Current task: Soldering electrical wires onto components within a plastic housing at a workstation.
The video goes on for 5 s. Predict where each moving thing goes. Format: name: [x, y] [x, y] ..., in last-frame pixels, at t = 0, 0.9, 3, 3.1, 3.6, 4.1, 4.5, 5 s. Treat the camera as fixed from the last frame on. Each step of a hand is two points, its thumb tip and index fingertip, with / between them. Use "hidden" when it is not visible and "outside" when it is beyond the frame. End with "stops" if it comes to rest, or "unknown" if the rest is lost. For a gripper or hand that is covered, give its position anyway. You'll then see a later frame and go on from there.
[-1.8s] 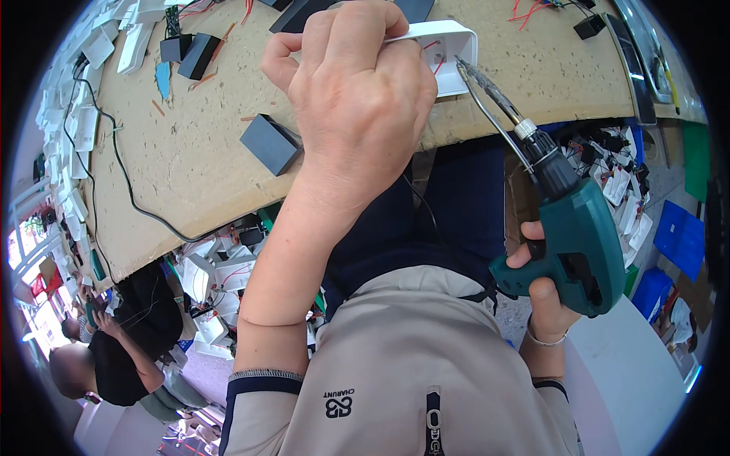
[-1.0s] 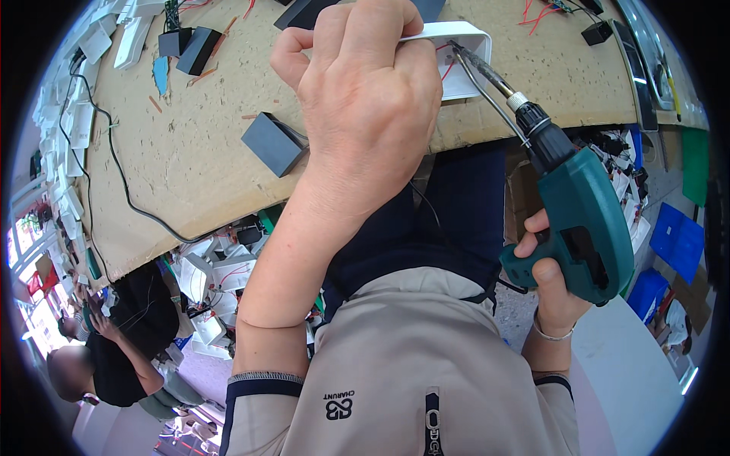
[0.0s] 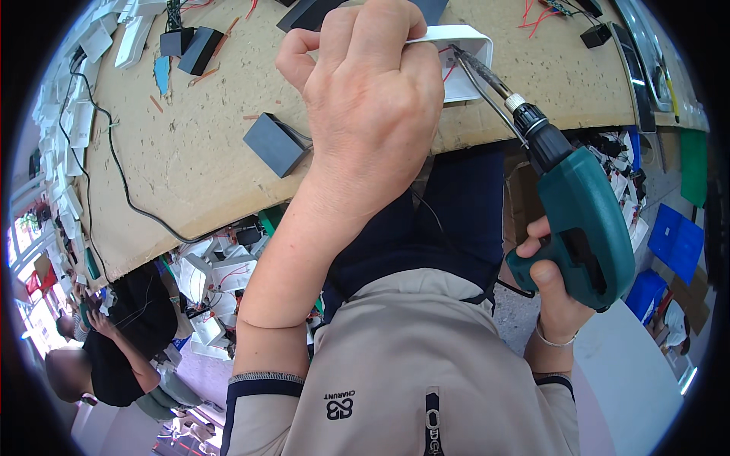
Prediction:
green soldering gun: [582, 219] [582, 228] [621, 218] [622, 208] [637, 217] [643, 242] stops
white plastic housing: [454, 62] [457, 62] [191, 95] [196, 89] stops
white plastic housing: hidden hidden outside outside outside [459, 81] stops
black box with wired orange circuit board: [275, 145] [275, 145] [176, 165] [188, 158] stops
black box with wired green circuit board: hidden hidden [320, 15] [320, 15] [320, 15] outside outside outside
left hand: [459, 24]/[457, 40] [453, 28]/[451, 42] [185, 41]/outside outside unknown
right hand: [536, 264]/[560, 203] [535, 275]/[564, 201] [595, 261]/[600, 195] [600, 248]/[602, 187] [614, 251]/[620, 187] [617, 278]/[629, 209] [616, 274]/[629, 205] [615, 274]/[632, 201]

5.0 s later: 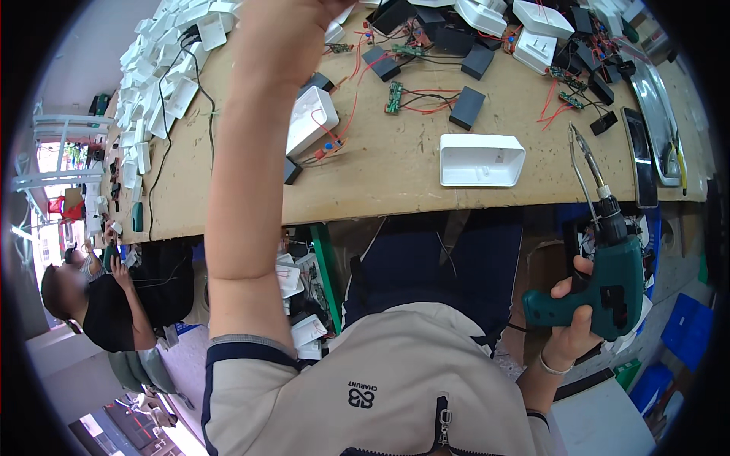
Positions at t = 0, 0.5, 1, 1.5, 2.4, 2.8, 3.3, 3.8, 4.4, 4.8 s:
green soldering gun: [616, 280] [617, 281] [610, 273] [613, 270] [570, 189] [606, 264] [578, 312] [562, 297] [561, 282] [562, 275]
black box with wired green circuit board: [359, 76] [340, 123] [321, 172] [351, 185] stops
left hand: outside [321, 102]/[338, 85] [339, 160]/[325, 141] [383, 136]/[383, 123] [455, 185]/[458, 175] [457, 187]/[462, 179] [461, 167]/[471, 158] [488, 150]/[487, 146] [488, 146]/[482, 143] [486, 146]/[480, 144]
right hand: [586, 308]/[609, 255] [588, 307]/[610, 254] [579, 305]/[601, 248] [584, 304]/[605, 245] [574, 216]/[552, 167] [587, 304]/[581, 237] [545, 348]/[554, 290] [527, 333]/[540, 282] [526, 316]/[543, 270] [526, 307]/[548, 264]

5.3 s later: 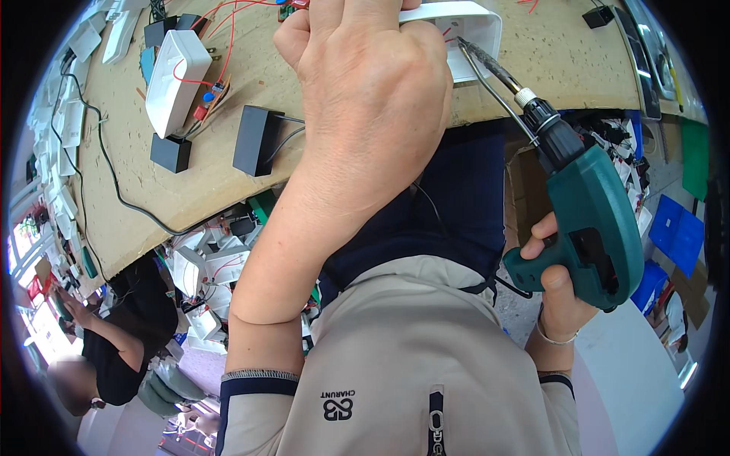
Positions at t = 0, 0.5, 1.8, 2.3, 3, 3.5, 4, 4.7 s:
green soldering gun: [594, 217] [595, 214] [594, 217] [598, 221] [605, 240] [618, 264] [616, 258] [606, 233]
left hand: [463, 26]/[452, 27] [455, 28]/[448, 30] [455, 25]/[446, 27] [452, 29]/[444, 31] [455, 32]/[443, 33] [445, 58]/[454, 48] [433, 63]/[442, 56] [426, 47]/[433, 27]
right hand: [547, 276]/[562, 202] [551, 271]/[567, 200] [548, 274]/[567, 199] [553, 284]/[571, 203] [564, 305]/[582, 213] [572, 329]/[587, 231] [571, 324]/[585, 228] [560, 298]/[575, 205]

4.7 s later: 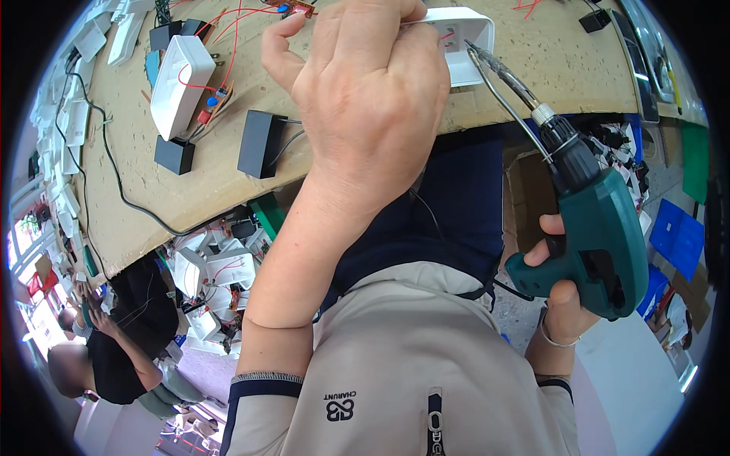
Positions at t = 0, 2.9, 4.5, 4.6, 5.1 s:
green soldering gun: [602, 234] [603, 212] [653, 211] [650, 209] [639, 195]
white plastic housing: [452, 47] [447, 42] [162, 246] [157, 269] [211, 315]
black box with wired green circuit board: [261, 144] [261, 144] [190, 316] [190, 317] hidden
left hand: [420, 52]/[426, 33] [433, 3]/[444, 6] [175, 265]/[155, 220] [165, 284]/[146, 245] [212, 322]/[189, 304]
right hand: [556, 300]/[571, 207] [557, 279]/[583, 186] [628, 276]/[609, 186] [628, 273]/[608, 183] [615, 266]/[605, 162]

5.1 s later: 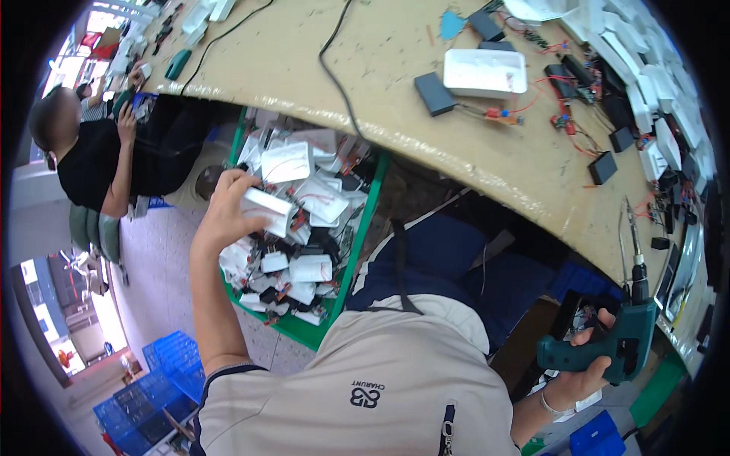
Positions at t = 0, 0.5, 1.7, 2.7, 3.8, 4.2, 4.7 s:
green soldering gun: [631, 336] [632, 333] [631, 353] [634, 348] [637, 273] [626, 263] [628, 260]
white plastic housing: hidden hidden [604, 227] [605, 211] stops
black box with wired green circuit board: [602, 168] [602, 168] [602, 168] hidden [551, 145] [517, 120] [554, 136]
black box with red and black wires: hidden [563, 83] [563, 83] [559, 88] [546, 133] [540, 152] [539, 149]
left hand: [259, 219]/[255, 185] [488, 7]/[492, 3] [570, 227]/[608, 198] [560, 121]/[560, 129] [552, 225]/[557, 216] [532, 185]/[526, 181] [571, 222]/[601, 216]
right hand: [606, 363]/[620, 316] [612, 360]/[624, 315] [610, 376]/[627, 335] [614, 374]/[630, 328] [643, 326]/[629, 230] [634, 301]/[614, 229] [634, 298]/[610, 228]

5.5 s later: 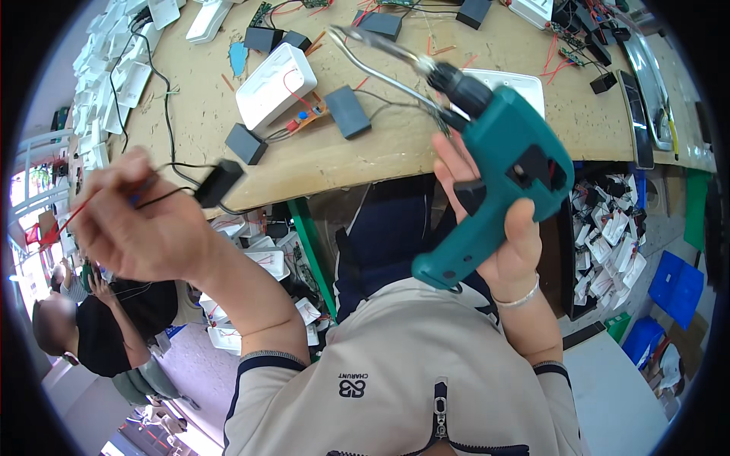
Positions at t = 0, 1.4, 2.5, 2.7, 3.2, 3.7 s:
green soldering gun: [516, 154] [601, 179] [582, 156] [617, 197] [603, 273] [608, 195]
white plastic housing: [508, 89] [508, 89] [508, 89] [508, 89] [523, 121] [521, 121]
black box with wired green circuit board: [219, 182] [334, 100] stops
black box with red and black wires: [348, 112] [365, 160] [355, 162] [360, 164] [371, 160] [374, 161]
left hand: [99, 201]/[94, 195] [494, 157]/[511, 152] [493, 137]/[498, 131] [513, 130]/[515, 123] [527, 122]/[525, 116] [517, 156]/[520, 146]
right hand: [532, 203]/[476, 127] [613, 212]/[586, 144] [603, 190]/[567, 127] [622, 244]/[589, 168] [586, 312]/[584, 247] [617, 233]/[585, 162]

